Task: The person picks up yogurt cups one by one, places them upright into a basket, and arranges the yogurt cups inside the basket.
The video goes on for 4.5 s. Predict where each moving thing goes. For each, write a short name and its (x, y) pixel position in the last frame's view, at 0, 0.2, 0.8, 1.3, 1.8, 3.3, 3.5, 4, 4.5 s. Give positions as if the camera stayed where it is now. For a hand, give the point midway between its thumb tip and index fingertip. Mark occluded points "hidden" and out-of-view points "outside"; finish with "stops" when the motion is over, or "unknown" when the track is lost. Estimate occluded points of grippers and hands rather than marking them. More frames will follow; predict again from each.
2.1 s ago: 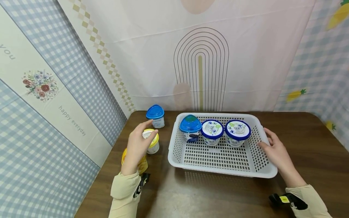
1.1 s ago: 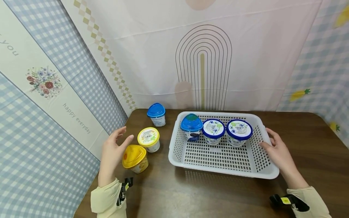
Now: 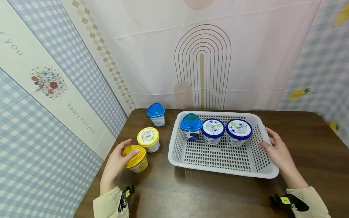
yogurt cup with triangular yellow lid: (136, 159) (136, 158) (136, 158) (135, 158) (131, 156) (127, 128) (133, 123) (157, 114) (179, 121)
left hand: (136, 145) (137, 147) (138, 150) (137, 149) (132, 147) (128, 121) (134, 115) (160, 107) (183, 115)

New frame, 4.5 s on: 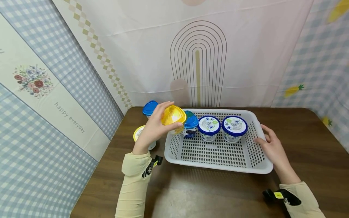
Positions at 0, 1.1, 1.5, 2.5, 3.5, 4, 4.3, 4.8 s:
yogurt cup with triangular yellow lid: (174, 119) (183, 128) (184, 132) (187, 139) (190, 140) (195, 140) (200, 140) (207, 140)
left hand: (179, 113) (188, 122) (189, 126) (192, 133) (196, 136) (201, 136) (207, 137) (214, 137)

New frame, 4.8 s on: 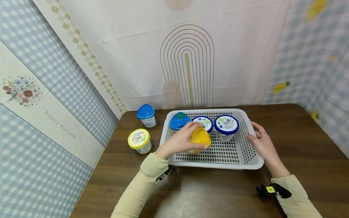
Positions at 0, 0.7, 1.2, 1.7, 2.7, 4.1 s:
yogurt cup with triangular yellow lid: (200, 140) (205, 141) (210, 141) (220, 141) (235, 144) (241, 145)
left hand: (207, 136) (213, 138) (217, 136) (227, 135) (242, 140) (246, 142)

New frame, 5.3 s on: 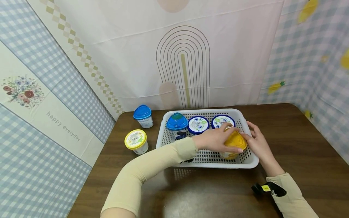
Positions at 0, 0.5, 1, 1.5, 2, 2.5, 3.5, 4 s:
yogurt cup with triangular yellow lid: (233, 145) (232, 144) (233, 126) stops
left hand: (242, 140) (238, 133) (230, 118) (204, 109) (169, 98) (141, 87) (133, 102) (137, 120)
right hand: (245, 125) (244, 125) (244, 120) (244, 120) (233, 117) (233, 117) (240, 118) (240, 118)

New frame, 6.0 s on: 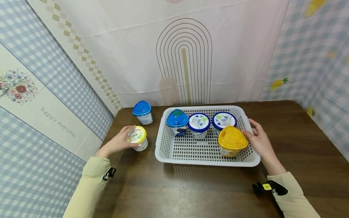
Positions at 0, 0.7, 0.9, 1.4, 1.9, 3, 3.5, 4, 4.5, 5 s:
yogurt cup with round yellow-rimmed lid: (137, 138) (138, 138) (138, 139) (138, 138) (137, 138) (132, 131) (127, 126) (127, 123) (131, 116) (139, 111)
left hand: (140, 135) (139, 135) (139, 134) (139, 134) (139, 134) (134, 127) (129, 120) (129, 117) (133, 110) (141, 106)

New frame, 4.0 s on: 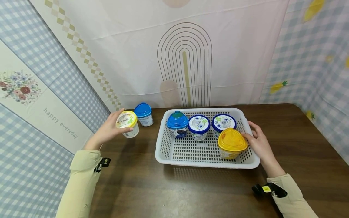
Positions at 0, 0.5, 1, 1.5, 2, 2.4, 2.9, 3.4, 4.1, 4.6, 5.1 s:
yogurt cup with round yellow-rimmed lid: (128, 124) (132, 117) (139, 112) (146, 111) (155, 112) (164, 115) (170, 120) (182, 129) (196, 139) (201, 144) (203, 145)
left hand: (130, 118) (134, 111) (141, 107) (148, 107) (158, 107) (167, 111) (174, 117) (187, 128) (201, 138) (206, 144) (209, 145)

